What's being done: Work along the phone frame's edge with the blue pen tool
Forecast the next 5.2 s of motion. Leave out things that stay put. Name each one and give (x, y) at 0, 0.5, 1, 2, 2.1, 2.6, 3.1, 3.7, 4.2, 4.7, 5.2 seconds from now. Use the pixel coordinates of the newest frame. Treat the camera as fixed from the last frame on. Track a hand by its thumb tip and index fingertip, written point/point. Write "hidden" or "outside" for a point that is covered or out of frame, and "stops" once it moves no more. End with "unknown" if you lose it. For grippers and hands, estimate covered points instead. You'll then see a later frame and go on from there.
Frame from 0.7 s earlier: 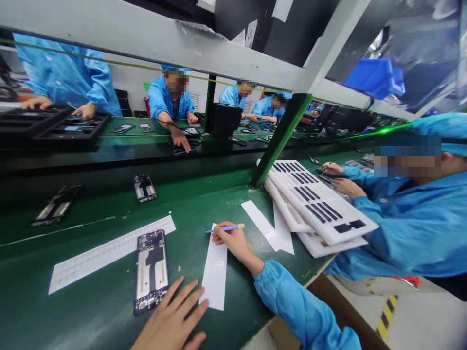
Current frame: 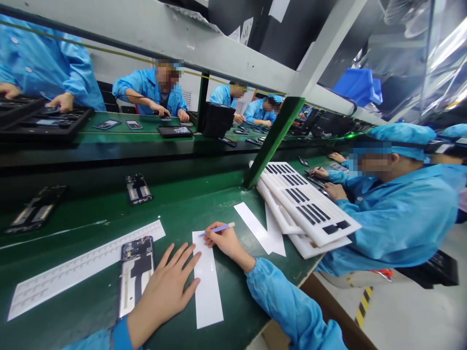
blue pen-like tweezers: (218, 228) (222, 228) (221, 228) (224, 228) (225, 228) (189, 249) (166, 276) (171, 287) (171, 271) (158, 242) (158, 241)
black and silver phone frame: (136, 276) (136, 276) (136, 276) (136, 276) (136, 276) (138, 284) (135, 284) stops
left hand: (197, 279)/(202, 255) (197, 278)/(202, 253) (196, 276)/(202, 252) (197, 277)/(201, 254) (185, 290)/(194, 267) (120, 315)/(124, 283) (122, 326)/(123, 291) (124, 347)/(133, 318) (123, 341)/(128, 309) (129, 285)/(121, 262) (126, 284)/(131, 261)
right hand: (205, 230)/(207, 232) (208, 231)/(209, 231) (207, 231)/(207, 231) (208, 230)/(209, 230) (208, 229)/(210, 229) (166, 256)/(173, 253) (137, 295)/(146, 290) (142, 316)/(151, 306) (144, 283)/(152, 279) (136, 254)/(143, 252) (138, 250)/(144, 249)

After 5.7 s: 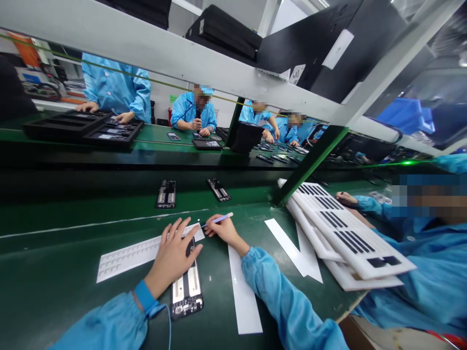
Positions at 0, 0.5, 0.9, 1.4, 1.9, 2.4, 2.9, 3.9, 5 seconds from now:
blue pen-like tweezers: (218, 220) (218, 221) (219, 220) (224, 229) (219, 288) (220, 294) stops
left hand: (198, 245)/(198, 227) (201, 250)/(202, 232) (201, 250)/(202, 232) (190, 254)/(192, 244) (169, 339)/(182, 315) (171, 337)/(183, 305) (170, 339)/(188, 313) stops
right hand: (206, 223)/(207, 224) (206, 225)/(207, 224) (207, 224)/(207, 223) (210, 230)/(211, 230) (199, 298)/(199, 295) (199, 302)/(197, 303) (199, 304)/(196, 305) (196, 308)/(193, 309) (199, 306)/(197, 307)

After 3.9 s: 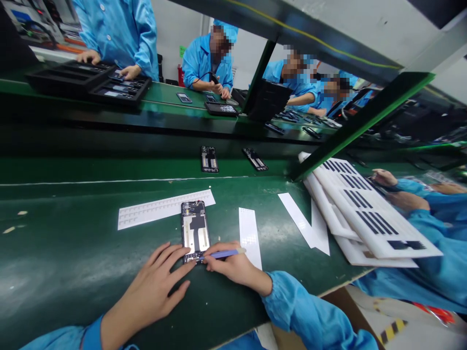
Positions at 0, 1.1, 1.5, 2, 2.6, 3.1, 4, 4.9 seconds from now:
blue pen-like tweezers: (225, 254) (226, 253) (226, 253) (231, 248) (253, 200) (253, 198) (259, 196) (263, 207)
black and silver phone frame: (195, 231) (194, 231) (194, 232) (195, 233) (206, 204) (197, 150) stops
black and silver phone frame: (209, 159) (209, 159) (209, 159) (209, 159) (209, 159) (209, 159) (244, 148) (221, 259)
left hand: (183, 279)/(198, 261) (183, 278)/(197, 263) (183, 278)/(196, 263) (182, 277)/(195, 264) (199, 223)/(204, 221) unknown
right hand: (205, 259)/(202, 260) (207, 258)/(205, 258) (207, 259)/(205, 259) (212, 250)/(210, 250) (246, 195)/(242, 197) (245, 192)/(240, 195) (249, 192)/(246, 194) (251, 207)/(249, 209)

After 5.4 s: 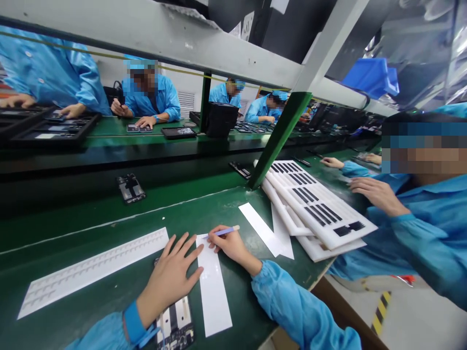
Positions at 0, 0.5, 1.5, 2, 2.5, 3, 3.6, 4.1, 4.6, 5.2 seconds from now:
blue pen-like tweezers: (223, 232) (225, 231) (189, 253) (186, 256) (142, 246) (95, 265) (86, 264) (208, 315) (211, 319) (212, 318)
black and silver phone frame: (174, 311) (174, 311) (176, 305) (176, 305) (173, 305) (173, 305) (173, 305) (173, 305) (173, 300) (173, 299)
left hand: (199, 268)/(204, 246) (200, 267)/(204, 247) (159, 310)/(160, 276) (159, 308)/(164, 276) (63, 305)/(74, 280) (47, 306)/(69, 279) (43, 306)/(66, 281) outside/(153, 346) outside/(172, 348) outside/(174, 345)
right hand: (209, 235)/(209, 237) (209, 234)/(209, 235) (167, 268)/(173, 265) (166, 268)/(173, 265) (108, 263)/(124, 257) (70, 281)/(77, 281) (41, 286)/(67, 277) (183, 325)/(185, 319) (188, 336)/(189, 332) (187, 337)/(189, 333)

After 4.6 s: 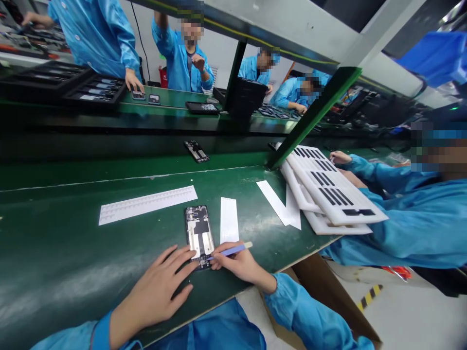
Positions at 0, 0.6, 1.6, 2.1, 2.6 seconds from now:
right hand: (215, 256)/(212, 257) (214, 256)/(212, 258) (213, 261)/(211, 260) (213, 263)/(209, 264) (220, 249)/(217, 248)

